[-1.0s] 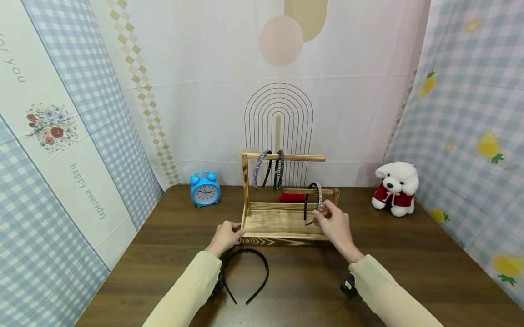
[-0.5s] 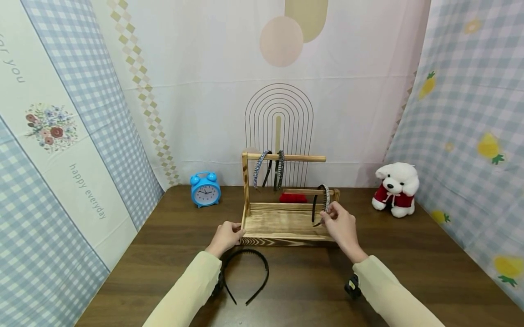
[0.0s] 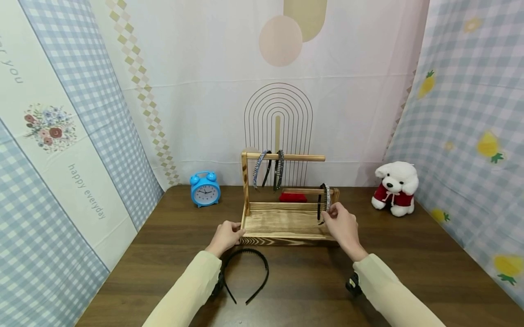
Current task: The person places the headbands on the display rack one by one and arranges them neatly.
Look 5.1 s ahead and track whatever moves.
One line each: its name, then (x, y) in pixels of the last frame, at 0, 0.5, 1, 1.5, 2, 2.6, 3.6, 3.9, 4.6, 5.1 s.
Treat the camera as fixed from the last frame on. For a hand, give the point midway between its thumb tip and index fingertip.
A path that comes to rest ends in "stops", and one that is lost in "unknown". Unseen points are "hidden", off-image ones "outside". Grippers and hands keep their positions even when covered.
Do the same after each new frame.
black toothed headband: (247, 251) (247, 251) (247, 251) (247, 251) (247, 251) (247, 251) (251, 243) (259, 236) (279, 208) (288, 194)
right hand: (327, 211) (329, 215) (327, 225) (303, 246) (281, 260) (267, 267) (269, 264) (276, 257) (295, 235) (302, 222)

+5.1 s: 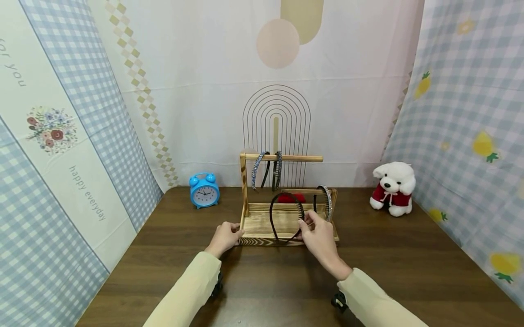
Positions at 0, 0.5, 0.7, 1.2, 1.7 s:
black toothed headband: (287, 194) (288, 188) (286, 186) (288, 184) (295, 184)
right hand: (301, 222) (299, 214) stops

